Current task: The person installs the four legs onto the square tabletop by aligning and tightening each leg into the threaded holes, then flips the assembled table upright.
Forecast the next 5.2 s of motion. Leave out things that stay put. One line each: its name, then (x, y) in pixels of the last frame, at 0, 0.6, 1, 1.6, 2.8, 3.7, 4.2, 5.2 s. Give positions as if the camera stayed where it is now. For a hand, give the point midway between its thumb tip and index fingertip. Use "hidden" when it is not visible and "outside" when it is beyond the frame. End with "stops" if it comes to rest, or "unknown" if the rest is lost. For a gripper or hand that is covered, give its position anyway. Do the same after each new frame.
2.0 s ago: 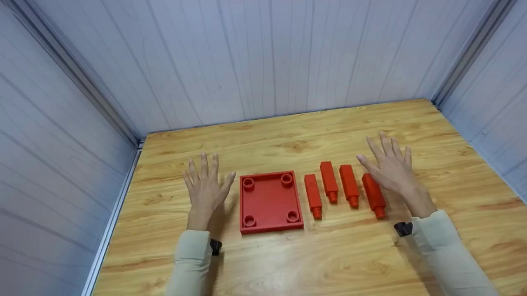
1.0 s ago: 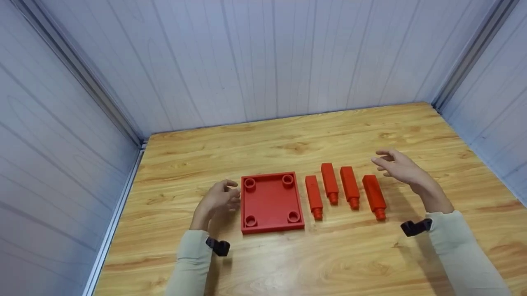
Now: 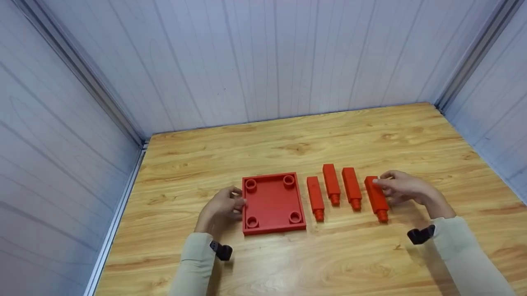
red square table leg: (376, 197) (377, 198) (377, 197) (375, 182) (342, 164) (298, 161) (280, 163) (257, 167)
right hand: (374, 179) (370, 187) (371, 184) (372, 167) (344, 150) (298, 150) (279, 154) (257, 159)

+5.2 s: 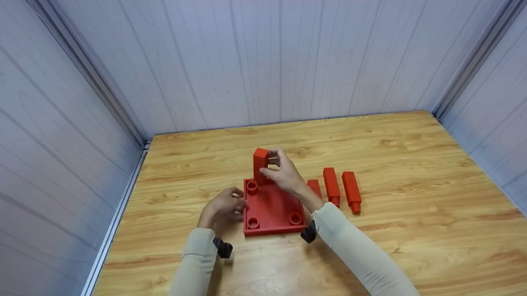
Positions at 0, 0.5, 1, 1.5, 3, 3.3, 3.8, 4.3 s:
red square table leg: (260, 168) (253, 168) (251, 172) (250, 174) stops
right hand: (260, 160) (252, 160) (250, 165) (248, 168) (245, 165) stops

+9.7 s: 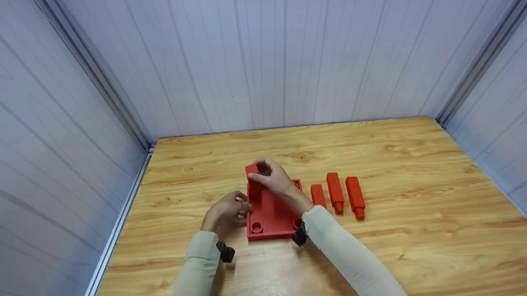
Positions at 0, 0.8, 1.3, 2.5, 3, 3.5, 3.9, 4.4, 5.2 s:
right hand: (249, 169) (249, 169) (249, 168) (263, 166) (283, 161) (301, 159) (315, 160) (330, 162) (343, 165)

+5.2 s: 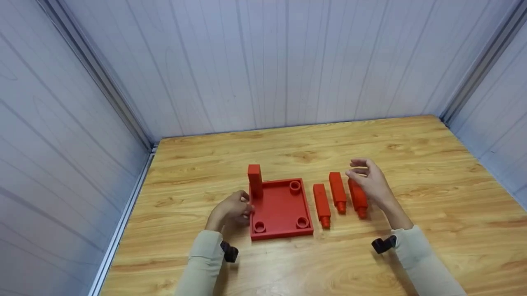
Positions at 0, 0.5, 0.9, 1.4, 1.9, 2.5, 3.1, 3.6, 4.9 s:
red square table leg: (357, 197) (357, 197) (357, 197) (357, 197) (358, 196) (359, 196) (359, 183) (352, 176) (322, 167)
right hand: (345, 164) (353, 167) (357, 171) (355, 178) (353, 182) (356, 182) (359, 170) (354, 163) (325, 155)

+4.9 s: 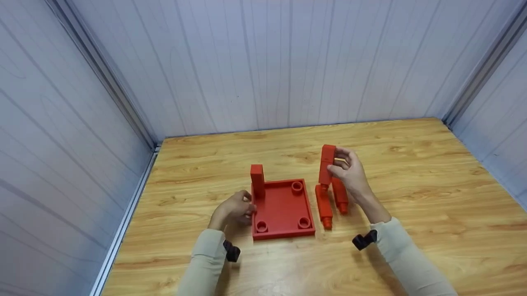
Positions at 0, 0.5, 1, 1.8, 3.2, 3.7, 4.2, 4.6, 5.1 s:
red square table leg: (326, 167) (311, 168) (302, 170) (298, 172) (298, 177) stops
right hand: (328, 156) (314, 160) (304, 162) (300, 163) (294, 160) stops

